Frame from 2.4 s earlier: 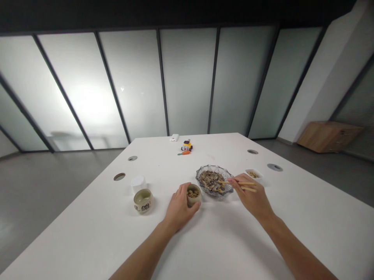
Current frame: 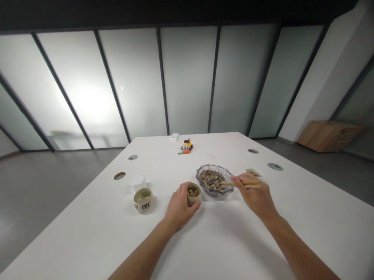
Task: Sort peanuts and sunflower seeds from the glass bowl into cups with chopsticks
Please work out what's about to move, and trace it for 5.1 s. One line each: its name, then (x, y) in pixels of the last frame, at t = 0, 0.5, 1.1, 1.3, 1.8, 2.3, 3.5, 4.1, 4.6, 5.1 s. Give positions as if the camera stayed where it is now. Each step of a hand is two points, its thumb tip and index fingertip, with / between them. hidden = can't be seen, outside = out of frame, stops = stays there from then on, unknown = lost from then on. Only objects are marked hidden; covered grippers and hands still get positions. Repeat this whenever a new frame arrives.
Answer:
pair of wooden chopsticks: (240, 184) (247, 182) (248, 181) (248, 181) (242, 182) (243, 182) (242, 185) (242, 185) (241, 189) (242, 184)
right hand: (233, 178)/(234, 186) (241, 174)/(238, 181) unknown

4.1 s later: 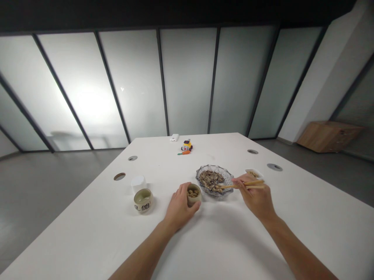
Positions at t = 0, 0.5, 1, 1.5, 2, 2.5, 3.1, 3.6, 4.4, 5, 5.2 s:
right hand: (234, 179)/(234, 186) (244, 180)/(233, 188) (235, 176)/(234, 183) (234, 177)/(232, 181) (229, 180)/(227, 182) (233, 177)/(231, 182) (241, 177)/(236, 181) (234, 179)/(231, 183) (237, 178)/(234, 182) stops

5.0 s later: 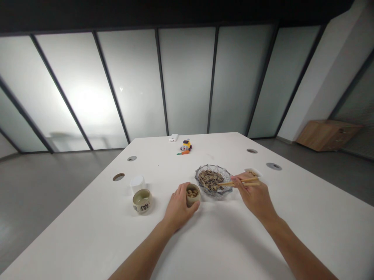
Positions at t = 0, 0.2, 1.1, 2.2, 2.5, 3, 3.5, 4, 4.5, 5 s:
right hand: (233, 178)/(233, 185) (236, 177)/(234, 183) (233, 179)/(230, 183) (241, 171)/(238, 181) (244, 172)/(235, 180) (235, 177)/(232, 183) (232, 176)/(232, 184) (235, 176)/(233, 183) stops

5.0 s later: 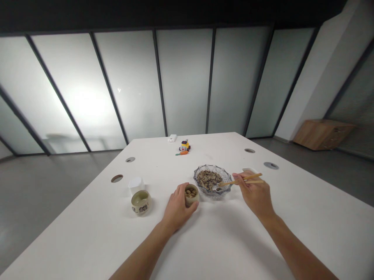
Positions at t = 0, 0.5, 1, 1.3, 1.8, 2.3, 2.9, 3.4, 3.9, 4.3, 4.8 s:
right hand: (235, 175)/(234, 181) (241, 175)/(234, 182) (228, 177)/(227, 182) (225, 180)/(223, 182) (229, 175)/(226, 178) (230, 176)/(226, 179) (231, 175)/(228, 180) (233, 175)/(231, 179) (232, 176)/(229, 178) (234, 172)/(230, 177) (228, 178)/(225, 183)

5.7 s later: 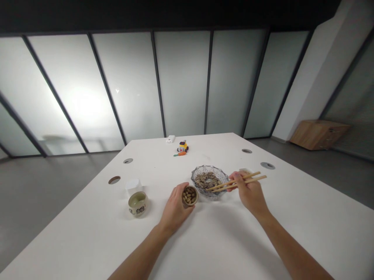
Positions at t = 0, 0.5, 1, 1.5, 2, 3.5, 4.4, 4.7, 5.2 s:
pair of wooden chopsticks: (237, 183) (236, 180) (225, 183) (239, 182) (243, 186) (307, 192) (273, 178) (212, 208) (231, 199)
ceramic cup with peanuts: (189, 198) (189, 198) (189, 197) (189, 196) (188, 196) (269, 178) (266, 172) (261, 175) (261, 175)
ceramic cup with black lettering: (138, 204) (138, 204) (138, 204) (138, 204) (138, 204) (138, 204) (138, 204) (138, 204) (145, 201)
left hand: (189, 207)/(189, 185) (191, 208)/(189, 186) (191, 207)/(188, 186) (191, 206)/(188, 186) (191, 205)/(187, 185) (201, 207)/(197, 190) (197, 207)/(197, 192) (174, 197)/(175, 184) (152, 201)/(146, 188)
right hand: (233, 172)/(228, 180) (233, 173)/(231, 180) (220, 181)/(216, 182) (232, 172)/(229, 181) (239, 181)/(230, 183) (261, 179)/(267, 172) (248, 172)/(249, 170) (196, 209)/(196, 213) (220, 194)/(217, 200)

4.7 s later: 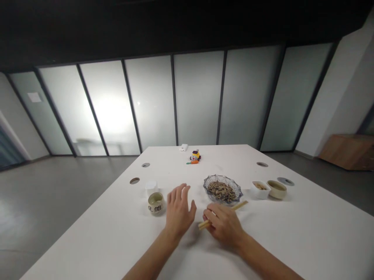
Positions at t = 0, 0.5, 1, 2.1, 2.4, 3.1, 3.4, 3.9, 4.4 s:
pair of wooden chopsticks: (223, 215) (242, 207) hidden (240, 187) (239, 188) (240, 188) (240, 187) (235, 186) (235, 187)
ceramic cup with black lettering: (156, 204) (161, 201) (192, 199) (195, 199) stops
left hand: (187, 201)/(188, 189) (166, 203)/(161, 190) (196, 204)/(187, 188) (198, 207)/(192, 191) stops
right hand: (207, 214)/(207, 219) (231, 201)/(228, 207) unknown

